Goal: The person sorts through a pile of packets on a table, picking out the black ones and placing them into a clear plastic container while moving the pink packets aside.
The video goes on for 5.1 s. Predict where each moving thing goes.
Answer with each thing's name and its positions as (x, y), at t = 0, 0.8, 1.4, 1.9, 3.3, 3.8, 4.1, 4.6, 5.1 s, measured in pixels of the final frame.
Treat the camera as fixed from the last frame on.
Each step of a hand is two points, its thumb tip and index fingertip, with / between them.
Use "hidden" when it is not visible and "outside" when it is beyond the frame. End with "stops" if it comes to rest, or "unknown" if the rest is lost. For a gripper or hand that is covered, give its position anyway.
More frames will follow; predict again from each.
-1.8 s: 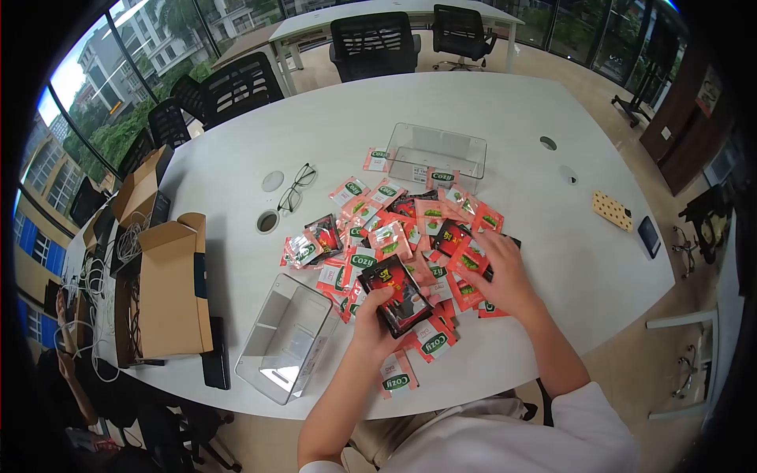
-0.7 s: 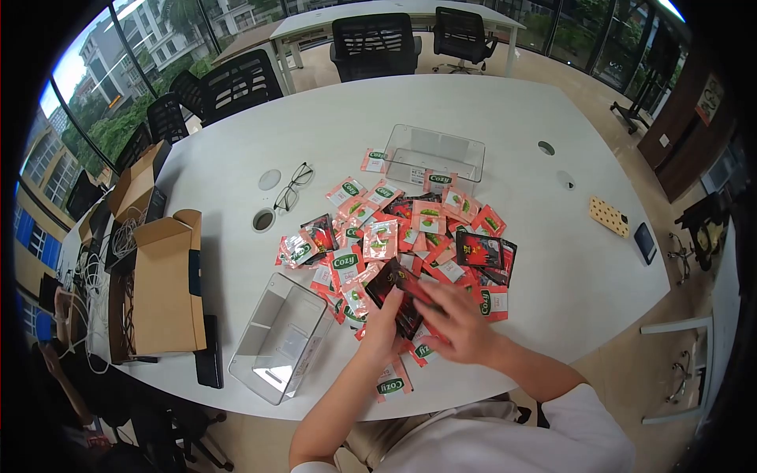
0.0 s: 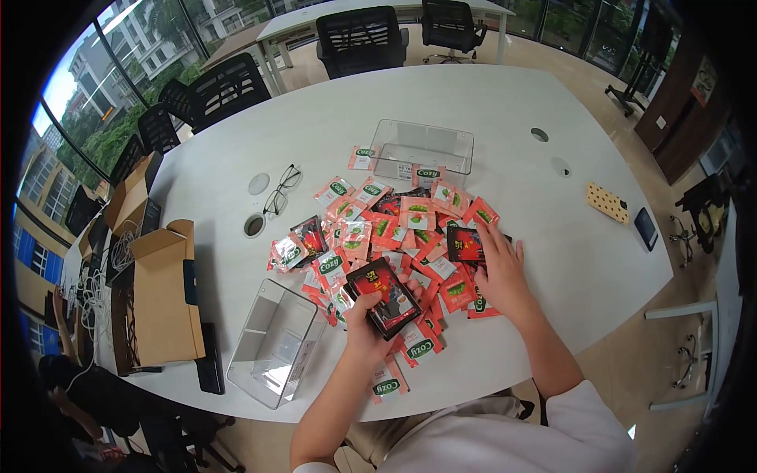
stack of black packets: (382, 297) (393, 299) (389, 312) (319, 346) (246, 372) (254, 360) (254, 357) (245, 362) (242, 368)
black and red packet: (468, 244) (389, 297) hidden hidden hidden hidden hidden hidden hidden
left hand: (379, 294)/(397, 270) (412, 309)/(410, 277) (388, 308)/(400, 290) (313, 356)/(325, 322) (248, 403)/(189, 371) (248, 389)/(227, 357) (250, 386)/(222, 349) (254, 385)/(206, 356) (257, 382)/(199, 362)
right hand: (482, 262)/(482, 231) (418, 335)/(414, 309) (425, 357)/(428, 321) (432, 339)/(435, 299) (276, 390)/(245, 359) (273, 373)/(264, 348) (271, 373)/(265, 336) (267, 374)/(267, 348) (294, 406)/(277, 382)

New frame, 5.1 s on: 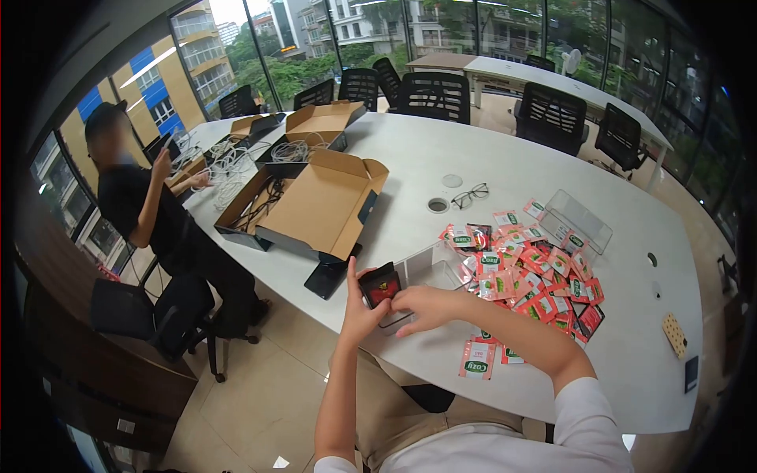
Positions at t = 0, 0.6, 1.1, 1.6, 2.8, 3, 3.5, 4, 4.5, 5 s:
bunch of black packets: (479, 236) (479, 236) (479, 236) (481, 228) (502, 241) (498, 246) (509, 244) (517, 250) (502, 261) (507, 269)
black and red packet: hidden hidden hidden hidden (543, 255) (530, 261) (513, 240) hidden hidden hidden
black and red packet: hidden hidden hidden hidden hidden hidden (537, 260) (547, 242) (505, 261) hidden
left hand: (387, 302)/(352, 256) (378, 314)/(339, 281) (382, 320)/(338, 307) (384, 325)/(361, 313) (504, 245)/(511, 246) (484, 243)/(503, 243) (508, 250)/(513, 250) (513, 252)/(516, 249) (509, 261)/(518, 261) (511, 260)/(526, 264)
right hand: (403, 337)/(398, 314) (436, 323)/(423, 291) (487, 245)/(494, 235) (489, 237)/(492, 216) (539, 259)/(539, 250) (549, 265)/(546, 256) (540, 271)/(539, 250) (555, 238)/(556, 245) (514, 268)/(524, 279) (551, 264)/(560, 244)

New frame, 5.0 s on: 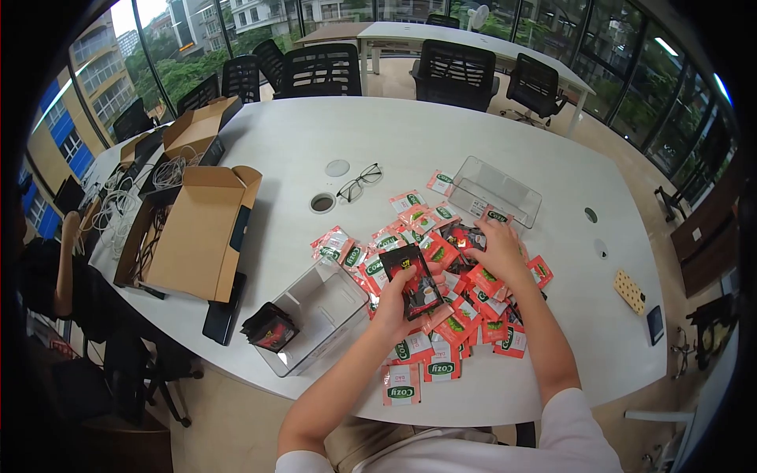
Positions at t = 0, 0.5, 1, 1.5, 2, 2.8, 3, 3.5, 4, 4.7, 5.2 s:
bunch of black packets: (410, 280) (405, 277) (408, 280) (417, 285) (425, 296) (410, 278) (410, 279) (409, 278) (413, 276) (421, 289) (424, 291)
black and red packet: (466, 239) (454, 233) (428, 264) hidden hidden hidden hidden hidden hidden hidden hidden
black and red packet: hidden hidden (471, 239) (471, 239) (471, 239) (471, 239) (472, 238) (464, 240) (429, 284) hidden hidden
left hand: (413, 268)/(435, 267) (405, 259)/(427, 261) (416, 264)/(428, 260) (432, 278)/(431, 263) (442, 295)/(441, 274) (408, 267)/(431, 262) (408, 267)/(431, 263) (410, 260)/(429, 262) (410, 263)/(428, 270) (434, 284)/(436, 271) (431, 297)/(438, 277)
right hand: (470, 251)/(478, 225) (465, 240)/(466, 230) (434, 278)/(461, 277) (432, 327)/(420, 253) (433, 328)/(403, 266) (483, 258)/(482, 222) (482, 256)/(480, 238) (470, 247)/(478, 249) (424, 299)/(432, 294) (429, 324)/(413, 251) (427, 327)/(417, 250)

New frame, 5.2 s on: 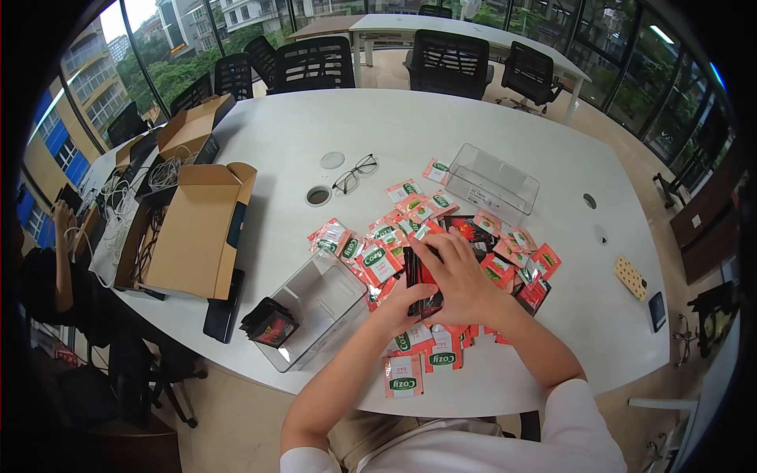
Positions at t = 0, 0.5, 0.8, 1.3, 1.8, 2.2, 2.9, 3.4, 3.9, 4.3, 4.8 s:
bunch of black packets: (422, 280) (423, 279) (438, 283) (452, 294) (437, 281) (299, 337) (287, 338) (284, 342) stops
small bunch of black packets: (468, 231) (468, 231) (468, 231) (468, 231) (468, 231) (468, 231) (468, 231) (468, 231) (468, 231) (465, 230) (467, 262)
left hand: (430, 286)/(437, 266) (435, 295)/(439, 266) (437, 308)/(451, 265) (447, 320)/(434, 249) (385, 248)/(432, 238) (399, 245)/(438, 240) (414, 248)/(441, 240) (411, 253)/(438, 242) (431, 269)/(436, 244) (466, 322)/(472, 300) (456, 298)/(450, 250)
right hand: (427, 317)/(413, 239) (429, 314)/(411, 238) (448, 314)/(433, 231) (461, 316)/(447, 278) (412, 319)/(406, 282) (302, 352)/(274, 335) (285, 361)/(259, 329) (279, 356)/(260, 331) (323, 349)/(327, 344) (467, 232)/(471, 216) (479, 251)/(478, 231)

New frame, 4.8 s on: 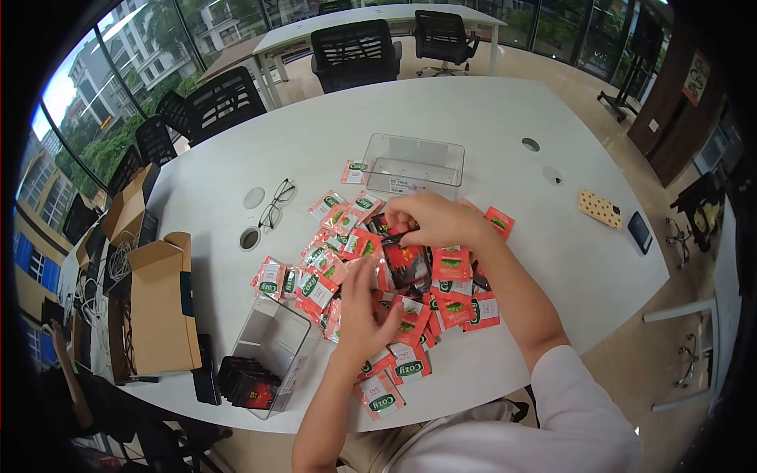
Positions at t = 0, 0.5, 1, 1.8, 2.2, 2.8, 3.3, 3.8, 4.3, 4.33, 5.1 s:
small bunch of black packets: (406, 259) (382, 281) (349, 268) (351, 271) (361, 269) (347, 264) (354, 260) (354, 265) (353, 247) (353, 251) (347, 277)
black and red packet: hidden hidden hidden (351, 271) (355, 277) (345, 300) (251, 399) (262, 399) stops
left hand: (397, 305)/(372, 259) (373, 292)/(382, 282) (322, 285)/(356, 254) (315, 273)/(346, 257) (330, 279)/(352, 265) (302, 270)/(341, 255) (310, 277)/(342, 259) (309, 274)/(345, 257) (353, 285)/(355, 259) (351, 285)/(352, 261) (333, 285)/(325, 266)
right hand: (407, 247)/(398, 228) (370, 235)/(373, 221) (404, 236)/(394, 204) (355, 290)/(331, 287) (361, 271)/(351, 232) (361, 283)/(349, 274) (262, 389)/(247, 386) (268, 393)/(260, 387) (306, 327)/(283, 311) (313, 316)/(292, 299) (412, 272)/(388, 241)

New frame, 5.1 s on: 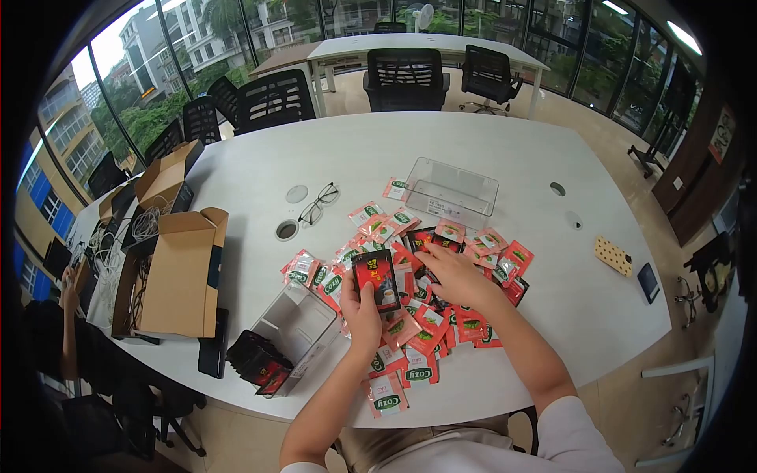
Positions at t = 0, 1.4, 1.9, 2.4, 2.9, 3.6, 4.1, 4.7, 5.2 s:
black and red packet: hidden hidden hidden hidden hidden (436, 266) (442, 270) (444, 271) (421, 245)
left hand: (366, 281)/(362, 264) (381, 289)/(362, 255) (380, 288)/(363, 256) (379, 287)/(362, 258) (375, 272)/(402, 269) (358, 274)/(379, 258) stops
right hand: (437, 284)/(421, 253) (445, 279)/(432, 256) (444, 276)/(432, 252) (444, 271)/(434, 251) (415, 271)/(403, 262) (437, 271)/(433, 247) (449, 255)/(450, 250) (451, 263)/(451, 257) (440, 245)/(444, 242)

